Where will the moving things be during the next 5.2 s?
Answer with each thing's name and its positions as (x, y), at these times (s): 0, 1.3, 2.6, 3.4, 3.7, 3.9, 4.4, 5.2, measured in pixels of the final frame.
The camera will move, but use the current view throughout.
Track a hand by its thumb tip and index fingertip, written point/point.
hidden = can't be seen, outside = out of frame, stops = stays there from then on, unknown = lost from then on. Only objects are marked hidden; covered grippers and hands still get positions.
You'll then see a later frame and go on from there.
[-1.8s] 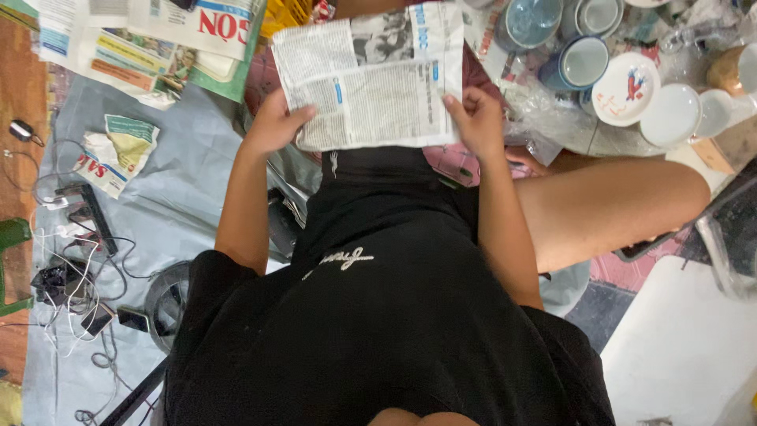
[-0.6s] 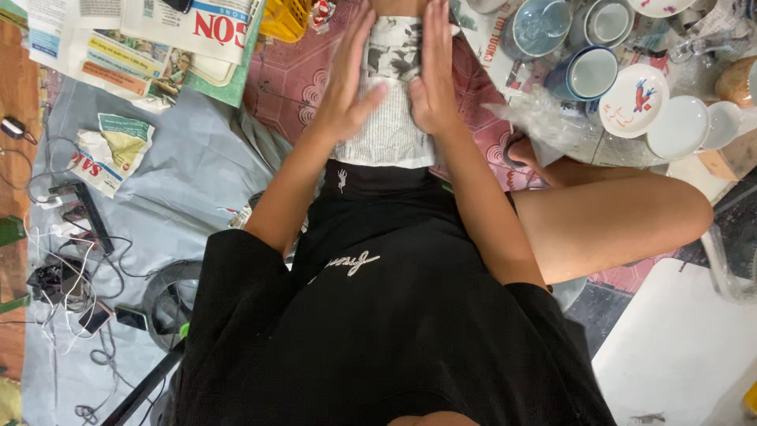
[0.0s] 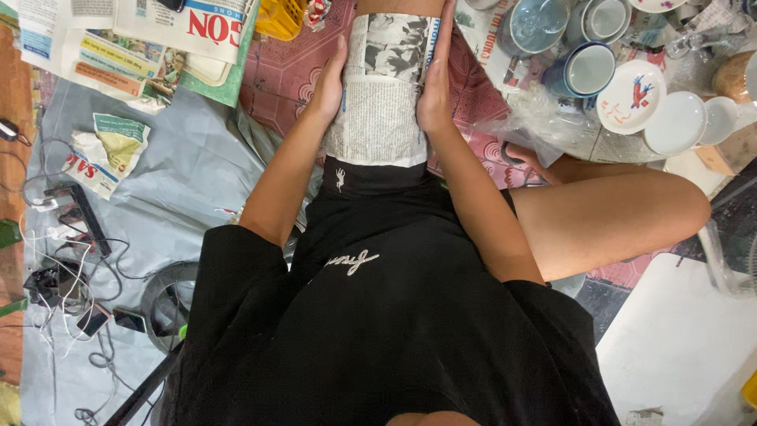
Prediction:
white newspaper sheet with blue headlines: (383, 92) (492, 110) (442, 92) (419, 84) (425, 110) (428, 142) (511, 88) (494, 94)
left hand: (338, 43)/(368, 43) (471, 72)/(472, 66) (376, 42)/(386, 37) (378, 36)/(382, 26) (372, 63)/(370, 60) (413, 111)/(418, 80) (475, 91)/(478, 73) (464, 60)/(474, 52)
right hand: (438, 63)/(452, 7) (591, 69)/(631, 18) (502, 77)/(504, 58) (477, 52)/(473, 45) (491, 75)/(487, 76) (477, 99)/(475, 88) (503, 118)/(572, 67) (549, 93)/(549, 69)

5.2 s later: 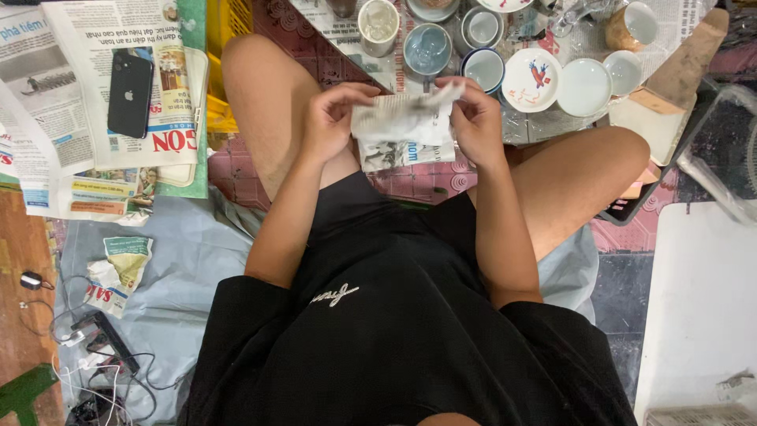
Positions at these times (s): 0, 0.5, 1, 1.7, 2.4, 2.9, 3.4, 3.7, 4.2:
white newspaper sheet with blue headlines: (405, 128) (404, 124) (412, 122) (400, 144) (404, 101) (400, 92) (400, 90) (401, 92) (395, 119)
left hand: (369, 110)/(373, 102) (354, 125)/(370, 126) (386, 115)/(388, 108) (390, 145)/(394, 123) (385, 111)/(382, 93) (387, 106)/(381, 80) (379, 89)/(398, 77) (378, 97)/(404, 101) (384, 118)/(396, 89)
right hand: (451, 112)/(439, 95) (426, 126)/(438, 88) (442, 107)/(441, 100) (424, 133)/(420, 114) (418, 110)/(416, 97) (426, 115)/(424, 102) (434, 95)/(431, 76) (475, 98)/(443, 86) (426, 120)/(454, 65)

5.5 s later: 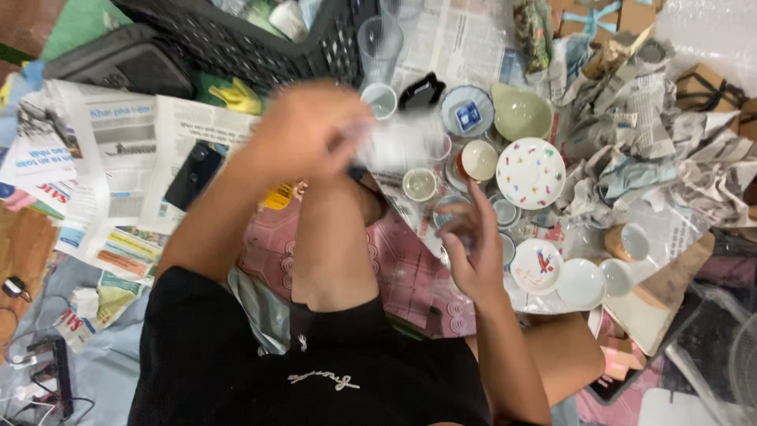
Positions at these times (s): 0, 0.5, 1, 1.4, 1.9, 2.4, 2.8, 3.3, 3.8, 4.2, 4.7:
white newspaper sheet with blue headlines: (400, 142) (373, 81) (343, 12) outside stops
newspaper piece with green color photo: (532, 35) (532, 35) (532, 35) (532, 35) (532, 35) (548, 21) outside (541, 41) (541, 252) (536, 276) (600, 223)
right hand: (447, 232)/(465, 192) (428, 253)/(439, 226) (440, 246)/(447, 225) (506, 197)/(509, 175) (518, 85)/(524, 66) (519, 98)/(513, 83) (524, 66)/(519, 50) (517, 130)/(524, 108) (555, 265)/(541, 236) (505, 271)/(527, 247) (565, 263)/(561, 240)

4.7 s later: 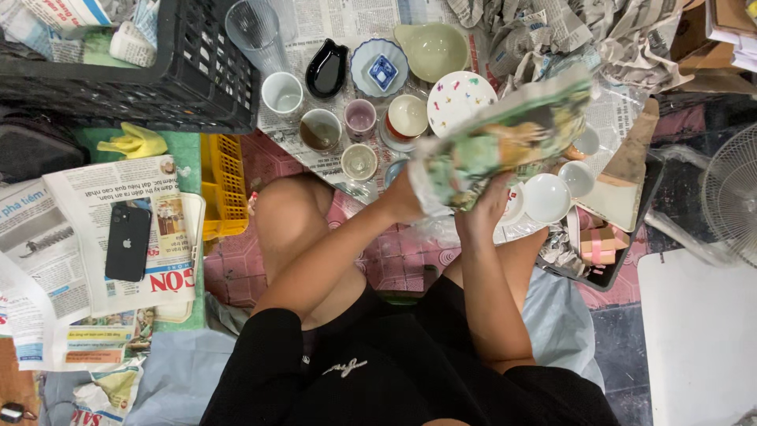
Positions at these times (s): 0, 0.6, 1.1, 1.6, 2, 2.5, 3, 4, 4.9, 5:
newspaper piece with green color photo: (503, 142) (454, 137) (486, 119) (450, 140) (444, 145) (415, 158) (394, 149) (399, 231) (349, 320) (340, 347)
left hand: (452, 198)/(460, 171) (434, 172)/(435, 146) (363, 26)/outside (342, 17)/outside outside outside (337, 7)/(339, 7) (376, 325)/(367, 298) (334, 290)/(333, 281) (343, 300)/(341, 291)
right hand: (506, 176)/(497, 154) (497, 154)/(490, 134) (519, 155)/(510, 133) (488, 165)/(481, 150) (479, 171)/(473, 159) (452, 170)/(444, 161) (429, 157)/(418, 150) (441, 201)/(409, 187) (396, 261)/(408, 208) (390, 294)/(400, 224)

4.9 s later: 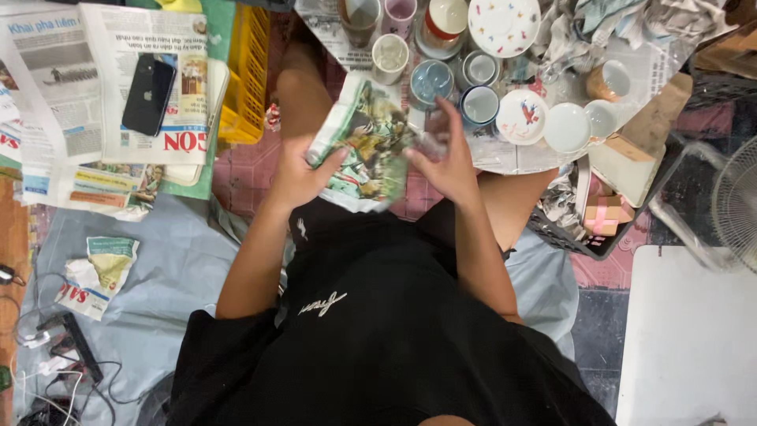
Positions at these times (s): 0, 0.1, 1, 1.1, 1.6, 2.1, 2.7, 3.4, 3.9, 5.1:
newspaper piece with green color photo: (364, 144) (352, 156) (372, 144) (368, 153) (352, 162) (355, 165) (354, 190) (350, 183) (353, 172) (348, 176)
left hand: (347, 156)/(347, 150) (352, 169)/(352, 162) (323, 125)/(347, 118) (349, 139)/(357, 136) (329, 152)/(329, 150) (324, 158)/(324, 153) (318, 179)/(325, 177) (313, 157)/(314, 151) (321, 161)/(319, 155) (357, 153)/(352, 144)
right hand: (409, 153)/(431, 107) (398, 175)/(424, 103) (397, 153)/(402, 143) (394, 156)/(404, 141) (384, 166)/(381, 161) (388, 161)/(385, 155) (398, 175)/(387, 177) (383, 175)/(394, 141) (387, 168)/(385, 159) (382, 157)/(382, 143)

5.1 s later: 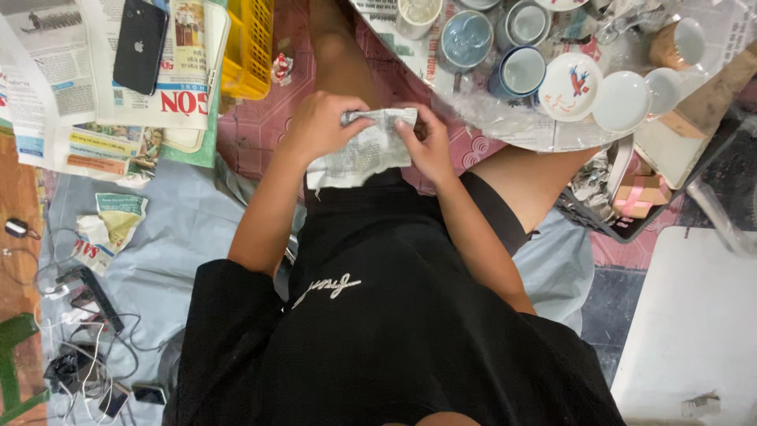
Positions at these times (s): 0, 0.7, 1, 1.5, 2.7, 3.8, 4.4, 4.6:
newspaper piece with green color photo: (361, 148) (387, 175) (386, 173) (385, 146) (383, 180) (399, 154) (412, 145) (403, 135)
left hand: (373, 124)/(367, 113) (373, 155)/(371, 140) (375, 152)/(370, 141) (356, 126)/(353, 118) (361, 149)/(359, 138) (390, 155)/(382, 104) (387, 147)/(390, 138) (378, 146)/(382, 139)
right hand: (398, 128)/(400, 112) (421, 148)/(419, 140) (403, 187)/(432, 130) (443, 144)/(444, 140) (427, 174)/(439, 162) (432, 147)/(432, 139) (448, 140)/(443, 145) (440, 150)/(437, 152)

